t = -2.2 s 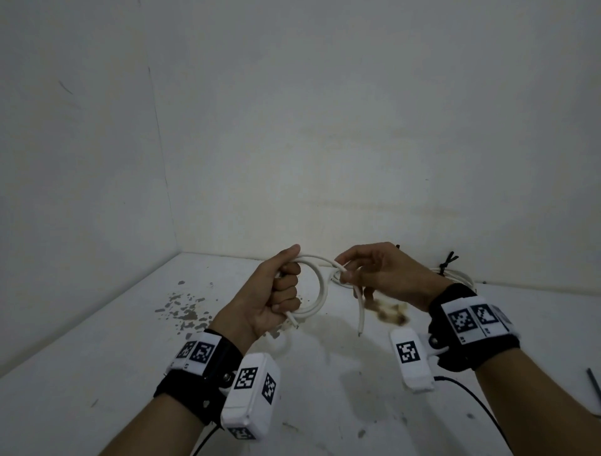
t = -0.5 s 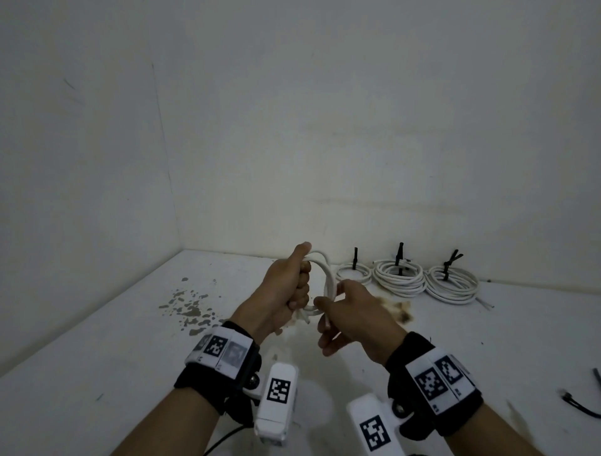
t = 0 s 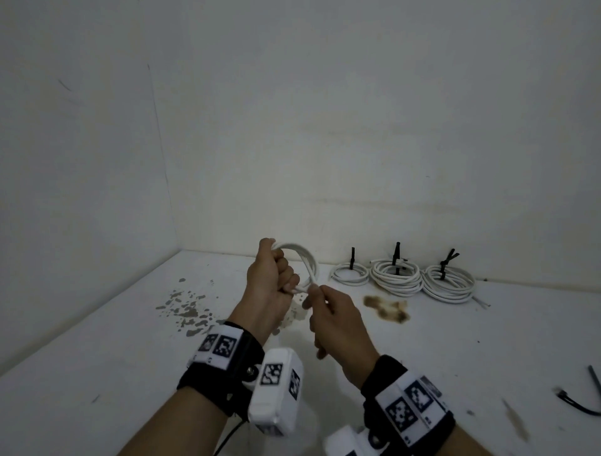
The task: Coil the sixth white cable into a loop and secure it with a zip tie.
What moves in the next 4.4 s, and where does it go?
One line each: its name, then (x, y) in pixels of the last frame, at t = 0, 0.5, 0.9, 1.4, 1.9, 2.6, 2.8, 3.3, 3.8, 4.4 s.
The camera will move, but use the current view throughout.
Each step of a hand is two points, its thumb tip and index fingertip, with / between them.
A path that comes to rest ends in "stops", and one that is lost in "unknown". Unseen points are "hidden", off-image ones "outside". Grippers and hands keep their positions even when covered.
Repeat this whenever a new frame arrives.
small white cable coil: (296, 268) (291, 255) (304, 264) (318, 308) (320, 296) (320, 301) (322, 300) (328, 306) (345, 316) (351, 319)
left hand: (276, 242)/(275, 260) (263, 239)/(271, 256) (283, 269)/(295, 273) (322, 262)/(313, 291) (313, 262)/(307, 282) (314, 270)/(308, 287) (316, 270)/(310, 285) (314, 279)/(319, 288) (340, 268)/(332, 299) (355, 282)/(337, 298)
right hand: (312, 285)/(301, 309) (307, 275)/(288, 278) (325, 267)/(308, 266) (322, 281)/(318, 289) (328, 271)/(323, 276) (329, 272)/(320, 269) (331, 269)/(317, 269) (333, 273)/(313, 273) (348, 278)/(337, 280) (351, 285)/(353, 275)

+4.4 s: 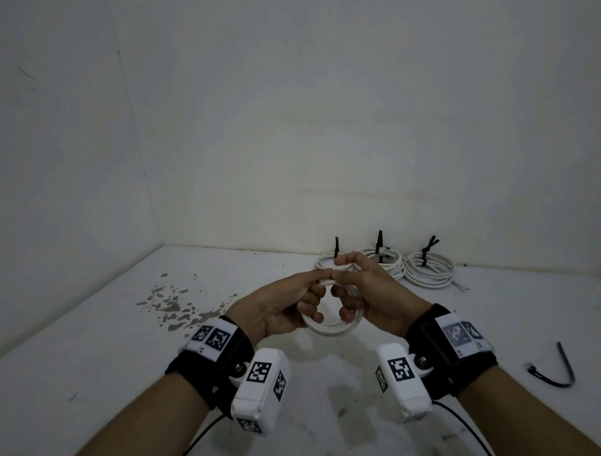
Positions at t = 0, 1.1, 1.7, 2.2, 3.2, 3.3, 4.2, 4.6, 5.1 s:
small white cable coil: (332, 307) (412, 306) (490, 324) (476, 321) (316, 284) (311, 283) (302, 283) (307, 284) (312, 285)
black zip tie: (563, 384) hidden (568, 380) (535, 337) (317, 256) (302, 252) (292, 255) (307, 253) (315, 254)
left hand: (335, 270)/(317, 287) (406, 273)/(402, 291) (477, 292)/(483, 309) (462, 290)/(467, 305) (308, 255)/(305, 278) (304, 255)/(299, 277) (295, 256)/(308, 258) (308, 256)/(319, 256) (313, 257)/(324, 254)
right hand: (332, 274)/(334, 263) (469, 292)/(469, 305) (536, 362)/(554, 364) (520, 339)/(523, 343) (315, 277)/(317, 271) (308, 273)/(308, 266) (303, 269)/(300, 267) (328, 247)/(317, 237) (336, 244)/(325, 237)

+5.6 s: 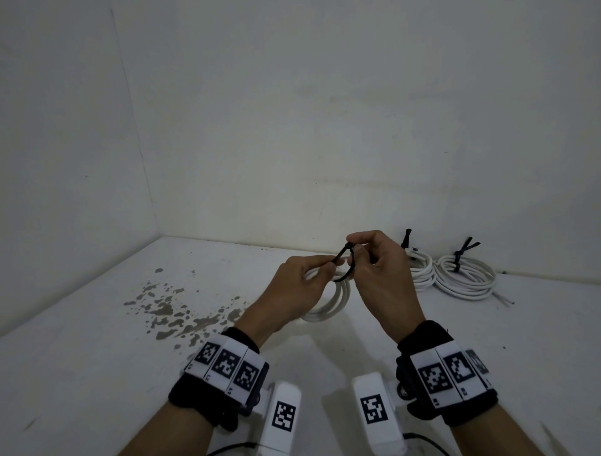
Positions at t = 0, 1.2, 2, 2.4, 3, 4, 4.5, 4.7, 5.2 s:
small white cable coil: (326, 295) (327, 285) (305, 273) (317, 285) (315, 285) (320, 284) (353, 261) (357, 252) (351, 257)
black zip tie: (347, 266) (341, 254) (336, 274) (329, 266) (329, 271) (319, 255) (345, 235) (353, 228) (352, 236)
left hand: (332, 263)/(345, 259) (328, 257)/(341, 255) (319, 255)/(331, 255) (321, 256)/(332, 255) (323, 257)/(334, 259) (316, 253)/(325, 260) (335, 255)/(340, 257) (337, 247)/(346, 248) (332, 249)/(333, 253)
right hand: (360, 247)/(346, 240) (366, 241)/(360, 248) (331, 266)/(317, 273) (334, 270)/(334, 276) (333, 266)/(331, 282) (347, 266)/(346, 283) (366, 269)/(368, 269) (366, 257)/(374, 258) (351, 261)/(360, 271)

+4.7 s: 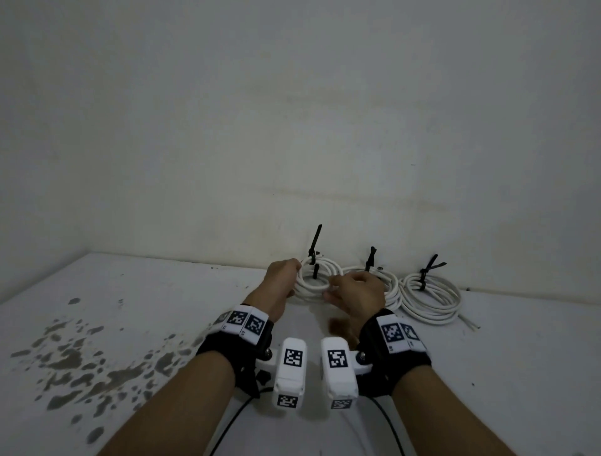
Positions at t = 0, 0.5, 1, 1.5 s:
left hand: (296, 267)/(306, 270) (292, 268)/(294, 270) (296, 260)/(293, 266) (297, 274)/(291, 272)
right hand: (328, 280)/(337, 281) (313, 283)/(322, 293) (317, 289)/(332, 283) (333, 305)/(338, 298)

